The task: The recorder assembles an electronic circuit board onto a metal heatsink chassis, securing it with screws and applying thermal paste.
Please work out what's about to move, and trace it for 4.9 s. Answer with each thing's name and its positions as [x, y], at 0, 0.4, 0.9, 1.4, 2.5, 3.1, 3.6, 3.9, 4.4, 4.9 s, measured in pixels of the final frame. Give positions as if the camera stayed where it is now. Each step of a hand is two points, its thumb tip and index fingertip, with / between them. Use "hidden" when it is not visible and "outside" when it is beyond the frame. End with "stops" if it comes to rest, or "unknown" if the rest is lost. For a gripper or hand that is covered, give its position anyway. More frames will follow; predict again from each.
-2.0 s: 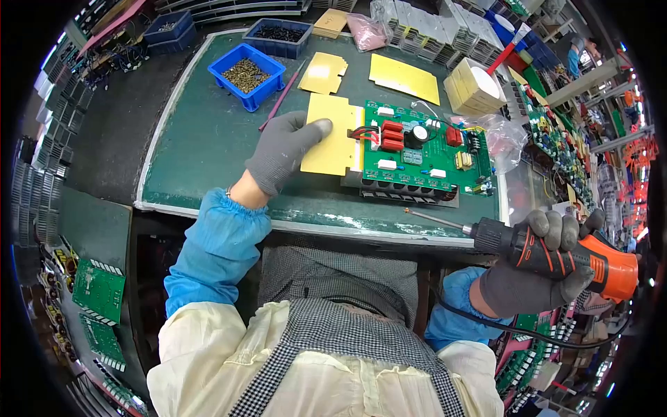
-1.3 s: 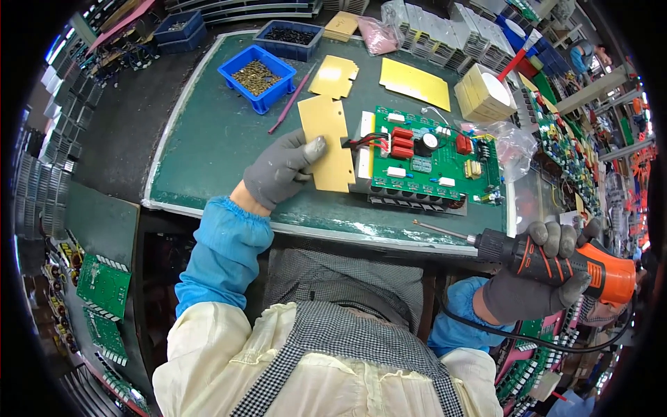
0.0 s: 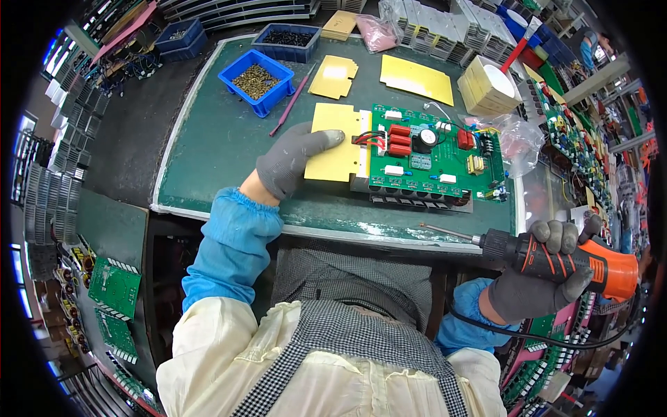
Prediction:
yellow notched insulating sheet: [333, 143] [340, 140] [341, 140] [342, 141] [317, 142] [340, 150] [340, 150] [340, 150] [340, 150] [340, 138]
orange and black electric screwdriver: [558, 261] [557, 253] [535, 101] [510, 70] outside [620, 107] [573, 199] [560, 188] [558, 182] [542, 148]
left hand: [339, 130]/[342, 134] [344, 133]/[342, 128] [349, 136]/[348, 133] [349, 134]/[354, 131] [268, 129]/[287, 125] [281, 178]/[271, 147] [365, 204]/[356, 160] [365, 198]/[358, 159] [350, 186]/[322, 142] [349, 152]/[359, 166]
right hand: [588, 273]/[593, 214] [588, 272]/[590, 205] [562, 95]/[532, 58] [490, 54]/[492, 27] outside [600, 118]/[555, 43] [611, 198]/[585, 97] [600, 191]/[574, 94] [601, 174]/[582, 107] [584, 145]/[563, 88]

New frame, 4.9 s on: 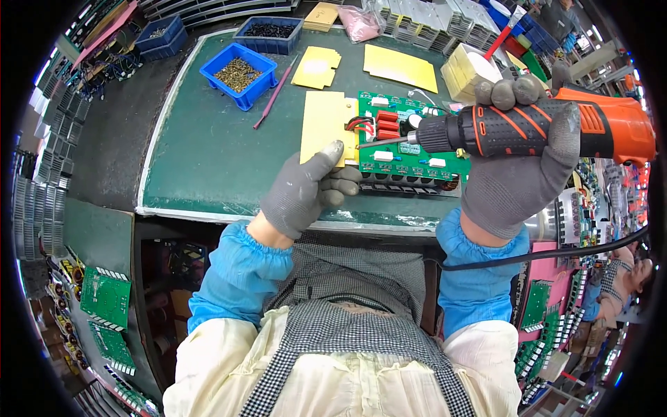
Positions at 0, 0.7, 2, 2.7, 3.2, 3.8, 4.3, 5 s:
yellow notched insulating sheet: [327, 127] [329, 127] [321, 127] [321, 127] [321, 127] [321, 127] [321, 131] [331, 112]
orange and black electric screwdriver: [534, 128] [499, 86] [524, 270] [515, 204] stops
populated circuit board assembly on heatsink chassis: [412, 144] [412, 144] [412, 144] [412, 144] [409, 138] [408, 135] [407, 141] [409, 162]
left hand: [337, 140]/[346, 155] [335, 145]/[349, 159] [316, 165]/[315, 157] [344, 169]/[333, 156] [341, 166]/[328, 166] [344, 186]/[329, 164] [359, 202]/[333, 165] [359, 166]/[334, 141]
right hand: [574, 125]/[551, 71] [508, 69]/[475, 19] [516, 254]/[534, 244] [481, 210]/[484, 197] [458, 200]/[462, 191] [473, 165]/[468, 155] [462, 146]/[450, 144] [462, 195]/[452, 186]

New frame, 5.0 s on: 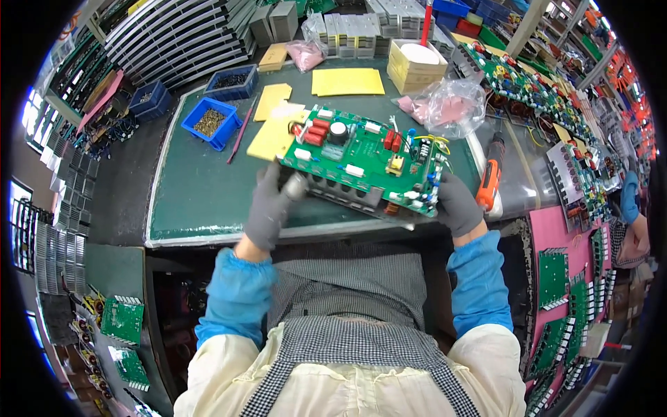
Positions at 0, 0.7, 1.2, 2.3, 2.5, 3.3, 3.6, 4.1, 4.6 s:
yellow notched insulating sheet: [274, 136] [374, 132] [376, 139] [373, 135] [375, 134] [368, 134] stops
populated circuit board assembly on heatsink chassis: [360, 162] [307, 186] [316, 189] [312, 184] stops
left hand: [303, 173]/[288, 160] [241, 127]/[245, 125] [330, 166]/[330, 104] unknown
right hand: [422, 179]/[412, 173] [265, 293]/[262, 235] [305, 303]/[283, 282] [388, 165]/[391, 145] [392, 163]/[394, 145] [385, 157]/[388, 147] [385, 162]/[388, 149] [382, 157]/[387, 147] [379, 155]/[385, 143]

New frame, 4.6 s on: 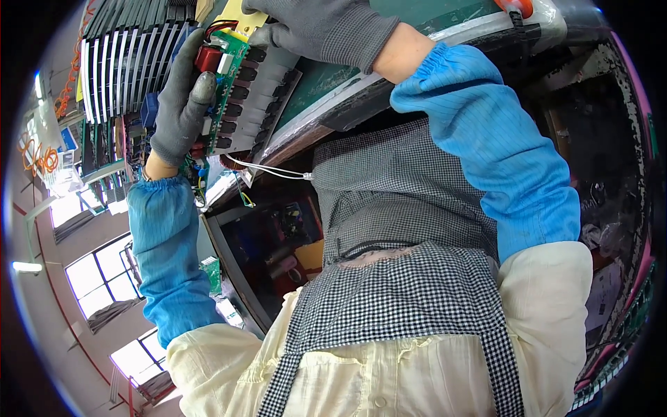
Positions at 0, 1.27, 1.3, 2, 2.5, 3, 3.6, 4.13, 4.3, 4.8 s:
yellow notched insulating sheet: [239, 15] [250, 6] [250, 6] [250, 6] [250, 6] [250, 6] [237, 9] [186, 41] [184, 46] [183, 49]
populated circuit board assembly on heatsink chassis: [227, 100] [231, 98] [230, 96] [232, 98] [226, 93] [212, 117] [225, 110] [265, 87] [253, 92] [254, 94]
left hand: [209, 76]/[201, 30] [210, 73]/[203, 30] [210, 73]/[203, 30] [211, 78]/[199, 35] [206, 72]/[192, 31] [121, 153]/[127, 129] [256, 176]/[275, 169] [391, 171]/[412, 149] [337, 222]/[353, 190] [189, 72]/[225, 53]
right hand: [263, 19]/[261, 2] [286, 27]/[301, 11] [285, 37]/[302, 21] [271, 45]/[283, 33] [266, 36]/[272, 27] [348, 21]/[336, 9] [387, 74]/[359, 86] [373, 73]/[353, 42] [378, 142]/[372, 125] [308, 179]/[296, 155]

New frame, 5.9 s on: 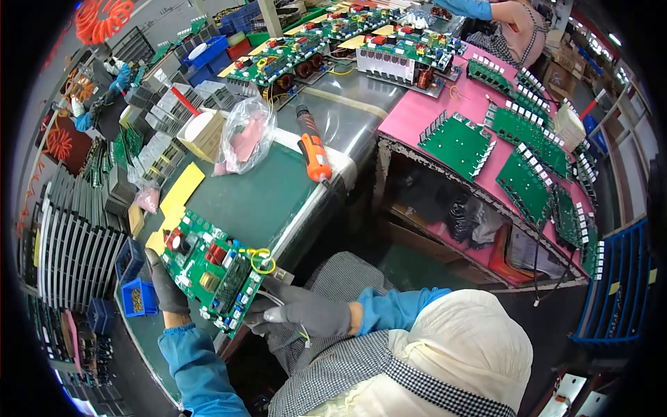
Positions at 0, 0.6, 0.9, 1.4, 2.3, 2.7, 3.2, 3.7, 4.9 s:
yellow notched insulating sheet: [167, 227] [312, 48] [318, 55] [318, 55] [309, 61] stops
populated circuit board assembly on heatsink chassis: [214, 269] [345, 93] [359, 85] [373, 71] [339, 76] stops
pair of aluminium heatsink blocks: hidden hidden hidden hidden hidden [159, 108] [143, 130] [208, 228] [185, 267]
left hand: [149, 248]/[169, 235] [282, 54]/[302, 65] [298, 62]/[314, 76] [308, 62]/[326, 79] [159, 292]/[162, 284] [183, 304]/[175, 299] [184, 302]/[179, 296] [186, 289]/[180, 282] [190, 297]/[173, 288]
right hand: [267, 316]/[247, 280] [371, 139]/[366, 114] [383, 113]/[380, 102] [393, 103]/[397, 96] [168, 172]/[156, 148] [164, 120]/[164, 102] [146, 121]/[142, 108] [239, 241]/[228, 209] [202, 257]/[198, 222]

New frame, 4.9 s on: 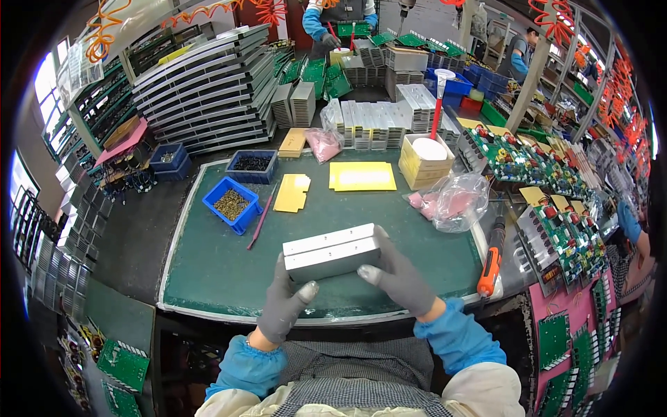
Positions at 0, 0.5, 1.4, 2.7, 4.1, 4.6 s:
pair of aluminium heatsink blocks: [331, 253] [357, 233] [361, 253] stops
flat green circuit board with rows of transistors: [123, 365] [123, 365] [123, 365] [123, 365] [121, 356] [150, 232]
left hand: [315, 282]/[292, 249] [325, 254]/[314, 222] [332, 271]/[313, 238] [354, 286]/[324, 244] [134, 371]/[136, 372] [147, 245]/[151, 244]
right hand: [363, 269]/[373, 230] [399, 244]/[401, 216] [411, 242]/[405, 230] [404, 263]/[405, 240] [443, 251]/[430, 240] [430, 245]/[423, 233]

